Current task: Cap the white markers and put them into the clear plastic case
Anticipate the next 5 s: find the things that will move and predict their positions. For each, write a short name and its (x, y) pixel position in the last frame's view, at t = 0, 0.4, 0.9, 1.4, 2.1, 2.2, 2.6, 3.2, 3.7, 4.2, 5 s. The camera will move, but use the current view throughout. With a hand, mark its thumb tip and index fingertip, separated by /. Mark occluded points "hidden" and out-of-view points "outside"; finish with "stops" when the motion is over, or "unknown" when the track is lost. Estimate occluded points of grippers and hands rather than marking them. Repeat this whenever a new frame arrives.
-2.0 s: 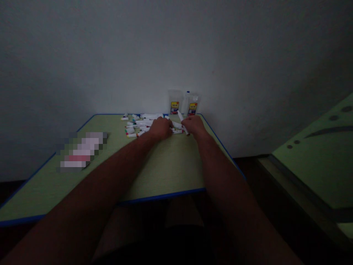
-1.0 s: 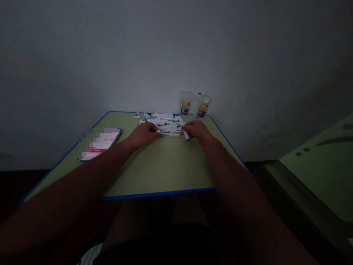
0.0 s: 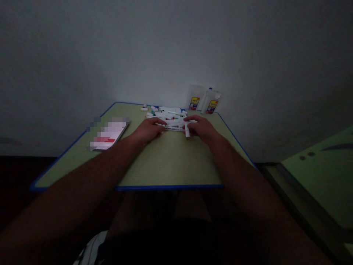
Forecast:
white marker with dark end: (186, 127) (186, 129) (186, 130) (186, 131) (186, 131) (186, 131) (185, 130) (185, 130) (184, 130) (181, 130) (179, 130)
left hand: (166, 129)/(167, 126) (165, 127)/(165, 125) (165, 130)/(164, 124) (166, 129)/(163, 125) (166, 129)/(163, 124) (166, 129)/(162, 124) (165, 128)/(163, 122) (161, 126)/(159, 119) (160, 125)/(159, 119) (162, 126)/(160, 120) (166, 130)/(164, 123)
right hand: (187, 127)/(184, 119) (186, 127)/(183, 123) (183, 127)/(182, 124) (183, 128)/(182, 124) (182, 128)/(181, 124) (182, 128)/(182, 124) (182, 128)/(181, 124) (182, 130)/(180, 126) (183, 129)/(181, 128) (182, 131)/(181, 130) (181, 132)/(180, 130)

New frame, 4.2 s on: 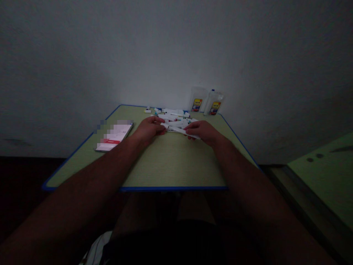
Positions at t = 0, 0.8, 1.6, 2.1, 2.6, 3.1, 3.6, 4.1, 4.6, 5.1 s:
white marker with dark end: (184, 132) (182, 132) (181, 132) (181, 132) (178, 130) (175, 127) (176, 124) (178, 124) stops
left hand: (165, 128)/(163, 122) (169, 132)/(167, 125) (174, 132)/(172, 126) (170, 130)/(171, 126) (167, 129)/(168, 126) (165, 127)/(166, 124) (165, 126)/(166, 123) (166, 125)/(166, 123) (171, 128)/(169, 122) (173, 129)/(170, 123)
right hand: (185, 132)/(184, 131) (184, 133)/(183, 132) (184, 133)/(182, 131) (183, 131)/(185, 131) (185, 121)/(183, 127) (189, 127)/(184, 123) (183, 130)/(180, 122) (184, 127)/(182, 121) (185, 131)/(183, 126) (185, 132)/(183, 127)

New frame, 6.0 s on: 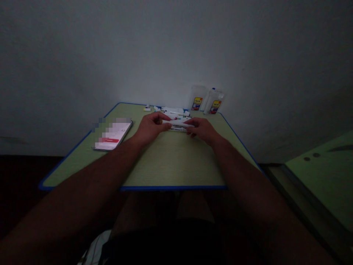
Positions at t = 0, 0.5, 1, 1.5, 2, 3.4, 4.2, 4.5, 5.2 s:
left hand: (171, 127)/(169, 121) (169, 125)/(167, 119) (167, 123)/(166, 118) (166, 122)/(166, 118) (168, 125)/(166, 120) (165, 126)/(165, 123) (164, 124)/(162, 120) (164, 124)/(162, 121) (165, 125)/(161, 123)
right hand: (186, 130)/(183, 125) (186, 128)/(183, 124) (187, 127)/(185, 123) (187, 128)/(185, 123) (187, 128)/(184, 123) (182, 127)/(184, 121) (186, 121)/(190, 121) stops

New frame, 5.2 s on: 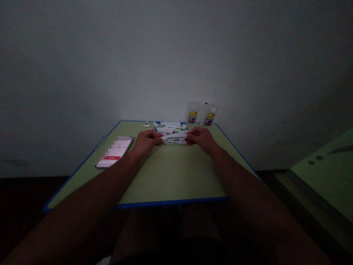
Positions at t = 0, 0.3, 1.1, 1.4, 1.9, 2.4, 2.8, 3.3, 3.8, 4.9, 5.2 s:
white marker with dark end: (174, 135) (174, 136) (176, 135) (176, 134) (175, 134) (180, 130) (195, 119) (219, 98) (220, 101) hidden hidden
left hand: (164, 140)/(160, 138) (164, 140)/(161, 138) (165, 138)/(164, 136) (164, 138)/(165, 135) (165, 139)/(165, 136) (167, 141)/(166, 129) (170, 149)/(172, 144) (172, 154)/(174, 151) stops
right hand: (183, 136)/(188, 135) (183, 136)/(188, 135) (186, 133)/(189, 133) (187, 133)/(188, 131) (187, 132)/(191, 131) (195, 125)/(197, 124) (210, 116)/(210, 115) (234, 95)/(236, 93) (232, 91)/(232, 90) unknown

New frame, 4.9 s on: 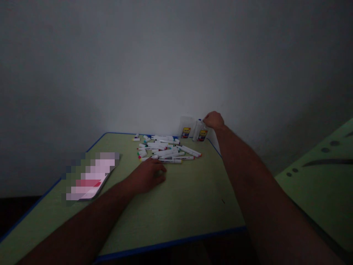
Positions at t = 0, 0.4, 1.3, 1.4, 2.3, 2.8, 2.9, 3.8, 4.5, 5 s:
left hand: (164, 177)/(166, 173) (164, 177)/(167, 173) (164, 177)/(167, 173) (164, 177)/(166, 173) (163, 176)/(164, 175) (138, 151)/(142, 148) (135, 152)/(140, 148) (135, 157)/(140, 153) (137, 161)/(142, 155) (139, 161)/(144, 155)

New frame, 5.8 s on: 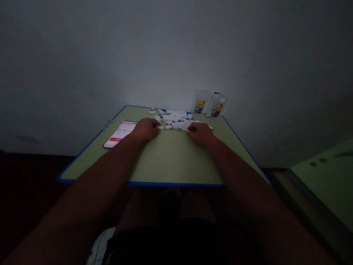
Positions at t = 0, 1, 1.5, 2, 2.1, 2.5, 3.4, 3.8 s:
left hand: (157, 130)/(159, 125) (158, 130)/(158, 128) (162, 127)/(162, 125) (166, 128)/(165, 124) (166, 128)/(165, 124) (167, 128)/(165, 124) stops

